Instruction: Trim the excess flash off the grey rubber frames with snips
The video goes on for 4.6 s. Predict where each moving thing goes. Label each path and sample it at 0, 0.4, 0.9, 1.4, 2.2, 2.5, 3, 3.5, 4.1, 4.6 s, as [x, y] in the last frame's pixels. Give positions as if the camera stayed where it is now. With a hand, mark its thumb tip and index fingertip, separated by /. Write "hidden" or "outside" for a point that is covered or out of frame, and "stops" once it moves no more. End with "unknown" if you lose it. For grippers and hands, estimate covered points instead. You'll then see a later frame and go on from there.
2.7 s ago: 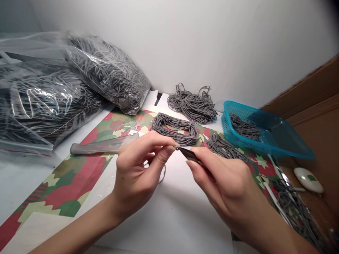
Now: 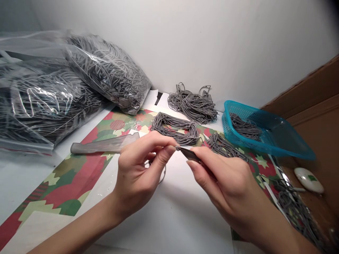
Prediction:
black metal thread snips: [190, 155] [190, 155] [190, 155] [204, 154] [216, 164] [209, 166] [201, 165] [204, 161] [208, 161] [216, 151]
thin grey rubber frame: [164, 174] [164, 174] [164, 174] [164, 174] [186, 160] [186, 158] [185, 157] [185, 155] [185, 156] [184, 152]
left hand: [173, 147]/[179, 152] [173, 148]/[179, 155] [172, 147]/[178, 154] [173, 147]/[179, 154] [180, 158]/[188, 165] [179, 155]/[184, 167] [175, 153]/[181, 169] [176, 154]/[182, 159] [176, 155]/[182, 158] [178, 151]/[184, 155]
right hand: [191, 165]/[189, 173] [190, 164]/[189, 174] [191, 165]/[189, 172] [193, 162]/[201, 172] [200, 168]/[198, 176] [201, 168]/[193, 171] [197, 165]/[188, 161] [194, 168]/[191, 169] [188, 162]/[190, 169] [196, 150]/[204, 163]

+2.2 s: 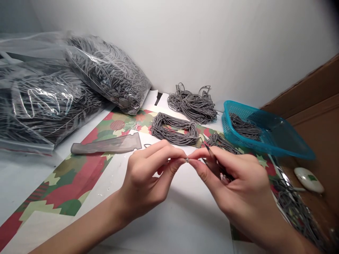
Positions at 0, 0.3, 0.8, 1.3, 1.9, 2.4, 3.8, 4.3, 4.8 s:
black metal thread snips: [216, 164] [209, 165] [201, 164] [204, 161] [207, 160] [215, 151] [208, 150] [202, 152] [195, 157]
thin grey rubber frame: [186, 160] [185, 158] [185, 157] [185, 155] [185, 156] [184, 152] [183, 150] [181, 148] [180, 149]
left hand: [180, 157]/[188, 165] [178, 155]/[184, 167] [174, 153]/[180, 169] [176, 153]/[182, 159] [176, 155]/[182, 158] [178, 151]/[184, 155] [180, 152]/[182, 157] [178, 150]/[179, 157] [177, 152]/[179, 154]
right hand: [199, 167]/[197, 176] [200, 168]/[192, 170] [197, 165]/[187, 161] [194, 168]/[190, 168] [188, 161]/[190, 169] [195, 150]/[203, 163] [200, 156]/[207, 169] [193, 161]/[202, 173] [190, 164]/[197, 176]

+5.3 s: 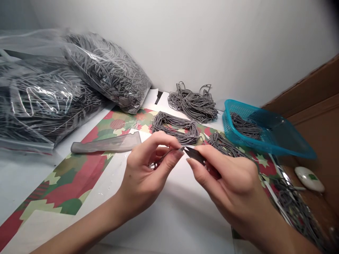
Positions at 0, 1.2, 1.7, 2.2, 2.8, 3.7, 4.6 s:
black metal thread snips: [197, 156] [219, 150] [217, 148] [213, 148] [210, 148] [217, 149] [220, 155]
thin grey rubber frame: [181, 148] [186, 152] [188, 153] [190, 157] [188, 158] [152, 150] [152, 151]
left hand: [179, 151]/[181, 153] [185, 155]/[183, 161] [188, 156]/[184, 161] [189, 158]/[187, 165] [182, 161]/[188, 164] [194, 155]/[175, 178] [192, 157]/[180, 175]
right hand: [191, 162]/[194, 171] [190, 150]/[192, 157] [187, 158]/[193, 161] [187, 159]/[196, 167] [187, 160]/[193, 166] [193, 155]/[199, 169] [187, 163]/[185, 159]

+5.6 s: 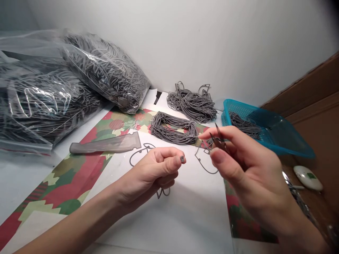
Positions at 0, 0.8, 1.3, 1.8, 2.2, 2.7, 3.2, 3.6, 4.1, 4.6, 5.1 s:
black metal thread snips: [220, 141] [195, 163] [197, 165] [196, 164] [196, 164] [195, 163] [196, 163] [198, 161] [197, 162] [196, 162] [200, 158]
left hand: [192, 156]/[178, 170] [183, 156]/[172, 169] [186, 158]/[175, 168] [189, 158]/[173, 167] [186, 156]/[172, 166] [189, 159]/[177, 169] [185, 156]/[177, 167] [183, 154]/[178, 167] [184, 158]/[177, 169] [187, 155]/[174, 169] [186, 152]/[174, 171]
right hand: [207, 153]/[201, 148] [192, 171]/[204, 183] [194, 174]/[209, 187] [192, 170]/[209, 184] [193, 170]/[203, 182] [194, 170]/[203, 182] [193, 169]/[206, 183] [195, 168]/[202, 179] [194, 169]/[203, 181] [197, 168]/[206, 179] [198, 165]/[201, 173]

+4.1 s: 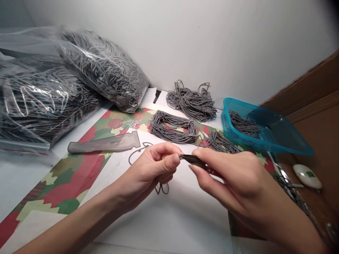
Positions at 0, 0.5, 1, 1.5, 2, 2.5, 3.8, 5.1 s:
thin grey rubber frame: [145, 148] [147, 147] [146, 147] [145, 147] [145, 147] [146, 147] [162, 184] [162, 183]
left hand: [184, 156]/[176, 168] [186, 153]/[174, 167] [185, 150]/[173, 170] [186, 149]/[179, 162] [183, 151]/[180, 163] [184, 151]/[180, 164] [186, 149]/[178, 162] [187, 148]/[178, 160]
right hand: [194, 168]/[203, 179] [196, 166]/[205, 178] [197, 163]/[200, 171] [196, 165]/[196, 169] [195, 164]/[200, 173] [196, 166]/[202, 173] [195, 163]/[192, 160] [196, 163]/[197, 169]

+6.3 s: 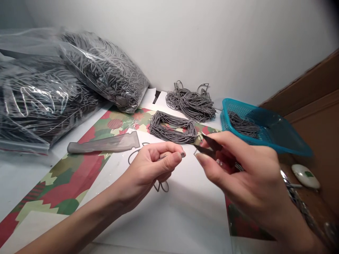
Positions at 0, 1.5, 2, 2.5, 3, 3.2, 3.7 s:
black metal thread snips: [211, 148] [214, 175] [222, 167] [206, 160] [202, 167] stops
thin grey rubber frame: [161, 185] [167, 164] [166, 165] stops
left hand: [186, 154]/[181, 163] [192, 168]/[187, 174] [193, 171]/[184, 177] [190, 163]/[181, 172] [190, 164]/[181, 174] [190, 164]/[180, 174] [191, 166]/[183, 175]
right hand: [199, 157]/[205, 157] [203, 175]/[188, 172] [195, 176]/[189, 161] [204, 172]/[202, 172] [201, 177]/[200, 185] [202, 174]/[200, 182] [203, 173]/[195, 172]

